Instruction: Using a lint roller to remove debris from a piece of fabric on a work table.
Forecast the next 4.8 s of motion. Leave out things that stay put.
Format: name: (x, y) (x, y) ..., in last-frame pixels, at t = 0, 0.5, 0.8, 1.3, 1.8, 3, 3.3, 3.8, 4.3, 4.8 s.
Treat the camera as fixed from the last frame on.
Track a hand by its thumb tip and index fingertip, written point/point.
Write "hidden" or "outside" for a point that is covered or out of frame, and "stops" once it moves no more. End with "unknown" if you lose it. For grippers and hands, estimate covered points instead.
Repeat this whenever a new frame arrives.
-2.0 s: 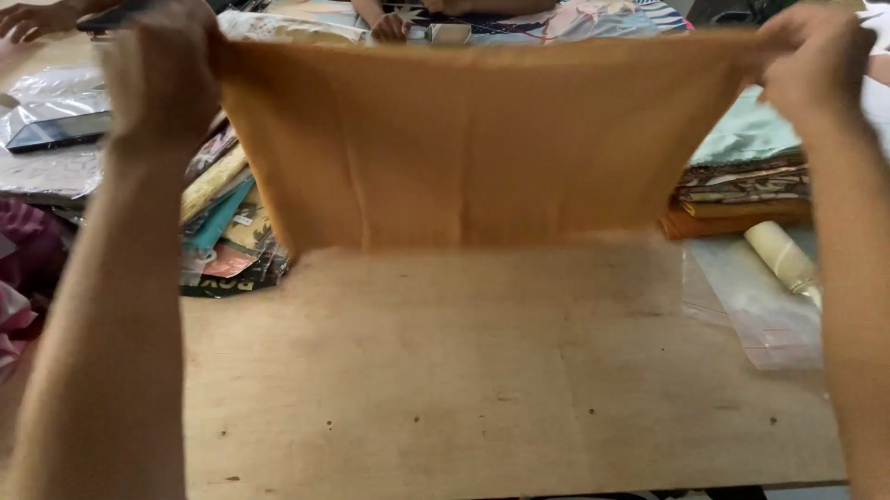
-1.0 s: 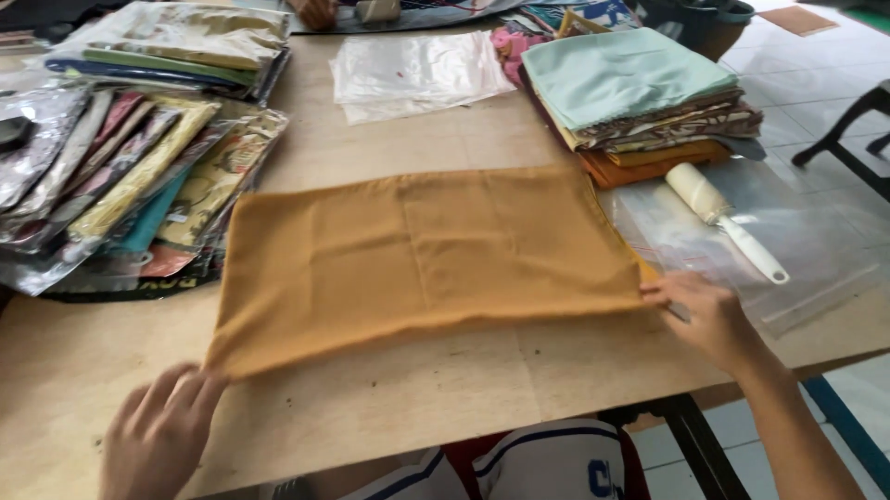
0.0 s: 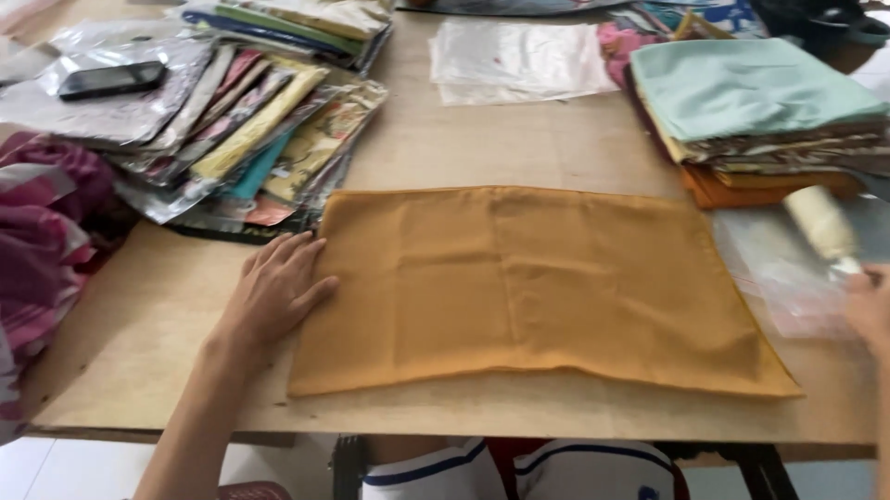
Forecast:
white lint roller: (836, 247) (466, 288) (362, 301) (374, 325) (389, 195) (415, 222) (421, 170) (406, 353) (467, 255) (466, 176)
left hand: (332, 281)/(320, 239) (328, 227)/(335, 212) (327, 228)/(336, 213) (276, 189)/(271, 158) (274, 201)/(238, 155) (318, 286)/(275, 177) (321, 284)/(275, 178) (315, 279)/(275, 180) (350, 308)/(332, 193) (354, 301)/(334, 194)
right hand: (857, 269)/(863, 261) (506, 303)/(492, 288) (406, 310)/(391, 302) (434, 330)/(413, 322) (423, 204)/(413, 195) (457, 227)/(441, 220) (455, 184)/(445, 172) (467, 351)/(426, 342) (505, 254)/(489, 246) (502, 189)/(489, 176)

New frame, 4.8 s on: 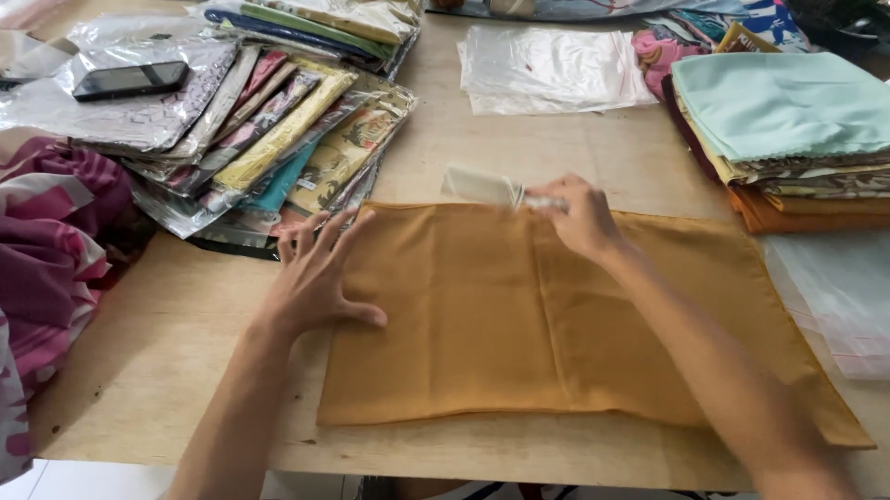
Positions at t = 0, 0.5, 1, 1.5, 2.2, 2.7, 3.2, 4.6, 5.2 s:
white lint roller: (505, 193) (533, 456) (549, 246) (548, 237) (630, 316) (595, 173) (615, 353) (686, 384) (702, 287)
left hand: (389, 328)/(370, 213) (371, 286)/(347, 210) (371, 281)/(342, 207) (372, 279)/(343, 205) (368, 280)/(339, 203) (366, 278)/(336, 202) (363, 284)/(336, 205) stops
right hand: (542, 208)/(529, 194) (591, 432)/(548, 436) (580, 254)/(574, 244) (586, 244)/(573, 233) (672, 332)/(656, 314) (625, 191)/(618, 176) (670, 355)/(646, 354) (744, 375)/(713, 370) (734, 293)/(725, 277)

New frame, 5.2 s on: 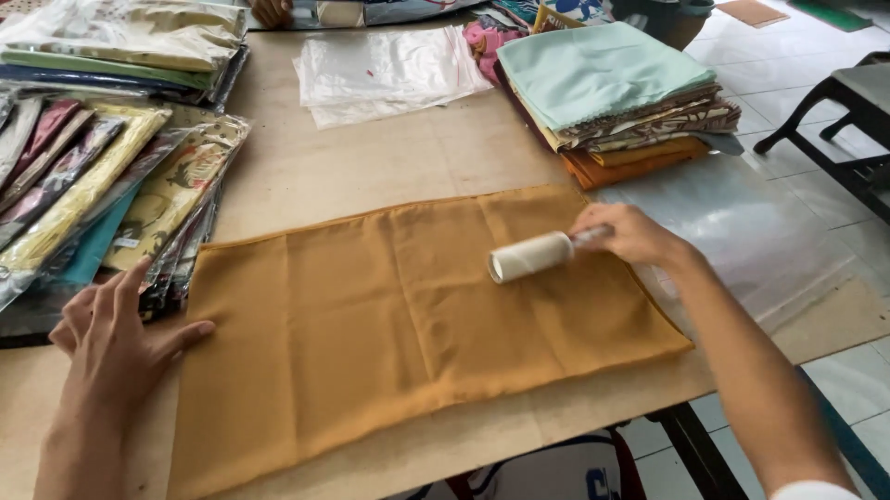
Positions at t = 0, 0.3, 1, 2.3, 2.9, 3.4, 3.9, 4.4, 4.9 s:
white lint roller: (553, 250) (520, 170) (651, 397) (667, 370) (623, 196) (626, 231) (722, 363) (615, 355) (696, 354)
right hand: (578, 249)/(569, 237) (547, 179)/(540, 165) (679, 367)/(657, 373) (697, 349)/(685, 355) (659, 205)/(646, 192) (661, 239)/(650, 224) (763, 373)/(737, 352) (642, 410)/(645, 382) (706, 408)/(711, 403)

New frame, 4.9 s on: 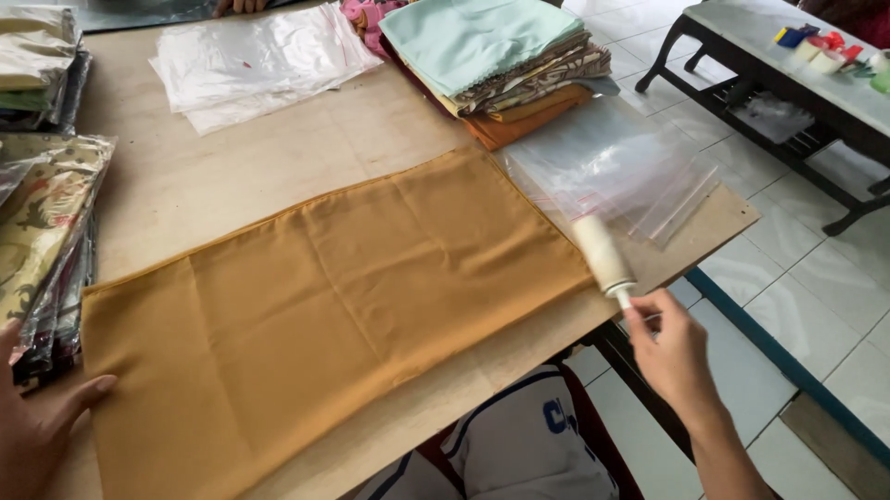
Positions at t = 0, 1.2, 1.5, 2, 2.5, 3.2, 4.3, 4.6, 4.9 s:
white lint roller: (612, 274) (408, 407) (558, 294) (438, 378) outside (424, 338) (472, 250) (560, 201) (348, 293)
left hand: (104, 375)/(17, 323) (123, 398)/(12, 332) (124, 402)/(13, 331) (120, 397)/(7, 334) outside (110, 426)/(1, 334) (139, 414)/(26, 326) (140, 414)/(24, 324) (129, 393)/(14, 326)
right hand: (627, 317)/(631, 312) (445, 453)/(446, 450) (578, 335)/(580, 332) (479, 434)/(473, 422) outside (454, 385)/(459, 390) (500, 292)/(500, 280) (574, 248)/(580, 227) (387, 326)/(381, 314)

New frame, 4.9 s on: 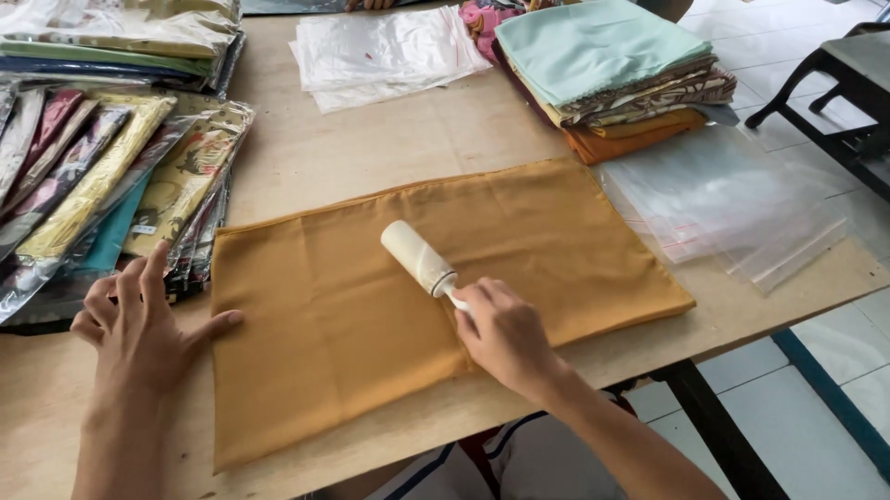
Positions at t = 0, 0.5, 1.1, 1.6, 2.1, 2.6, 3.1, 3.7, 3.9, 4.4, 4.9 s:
white lint roller: (434, 274) (650, 199) (539, 194) (649, 191) (533, 238) (413, 223) (185, 285) (355, 304) (182, 377) (464, 337) (207, 486)
left hand: (240, 321)/(168, 246) (242, 322)/(169, 244) (238, 315)/(240, 289) (234, 315)/(220, 272) (228, 313)/(223, 288) (208, 293)/(186, 266) (118, 282)/(96, 257) (100, 287)/(100, 256) (59, 304)/(57, 268) (55, 303)/(45, 275) (21, 311)/(19, 282)
right hand: (463, 312)/(460, 300) (653, 235)/(654, 228) (555, 226)/(556, 220) (714, 200)/(690, 181) (571, 274)/(568, 267) (420, 253)/(429, 226) (191, 333)/(218, 312) (364, 355)/(367, 335) (206, 428)/(200, 415) (468, 397)/(479, 384) outside

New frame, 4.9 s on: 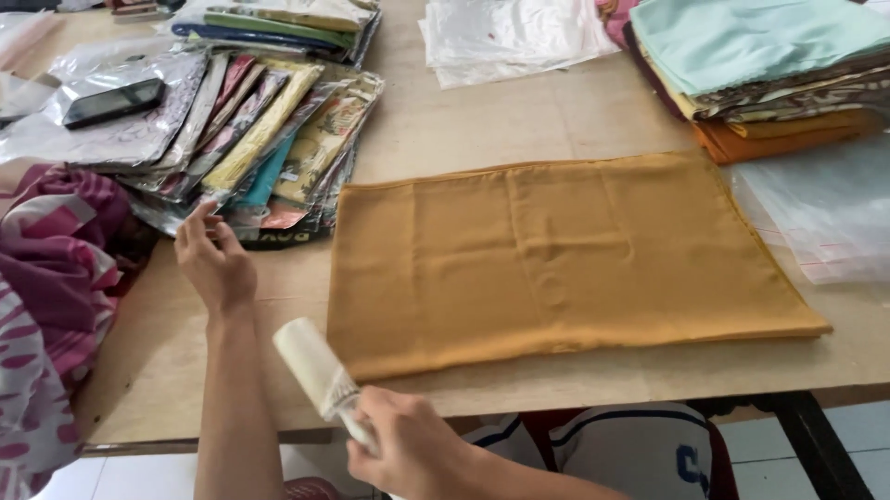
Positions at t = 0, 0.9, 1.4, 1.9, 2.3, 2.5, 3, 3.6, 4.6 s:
white lint roller: (331, 392) (359, 399) (379, 364) (397, 188) (408, 217) (455, 346) (440, 170) (516, 324) (567, 339)
left hand: (213, 227)/(215, 204) (222, 228)/(218, 203) (234, 225)/(218, 202) (234, 227)/(218, 202) (238, 225)/(223, 201) (240, 224)/(225, 200) (245, 226)/(230, 199) (356, 304)/(309, 199) (361, 316)/(321, 210)
right hand: (353, 446)/(368, 427) (392, 450)/(386, 431) (427, 365)/(433, 363) (433, 200)/(426, 192) (444, 230)/(449, 221) (494, 334)/(496, 331) (474, 181)/(473, 177) (551, 316)/(547, 309) (607, 326)/(604, 325)

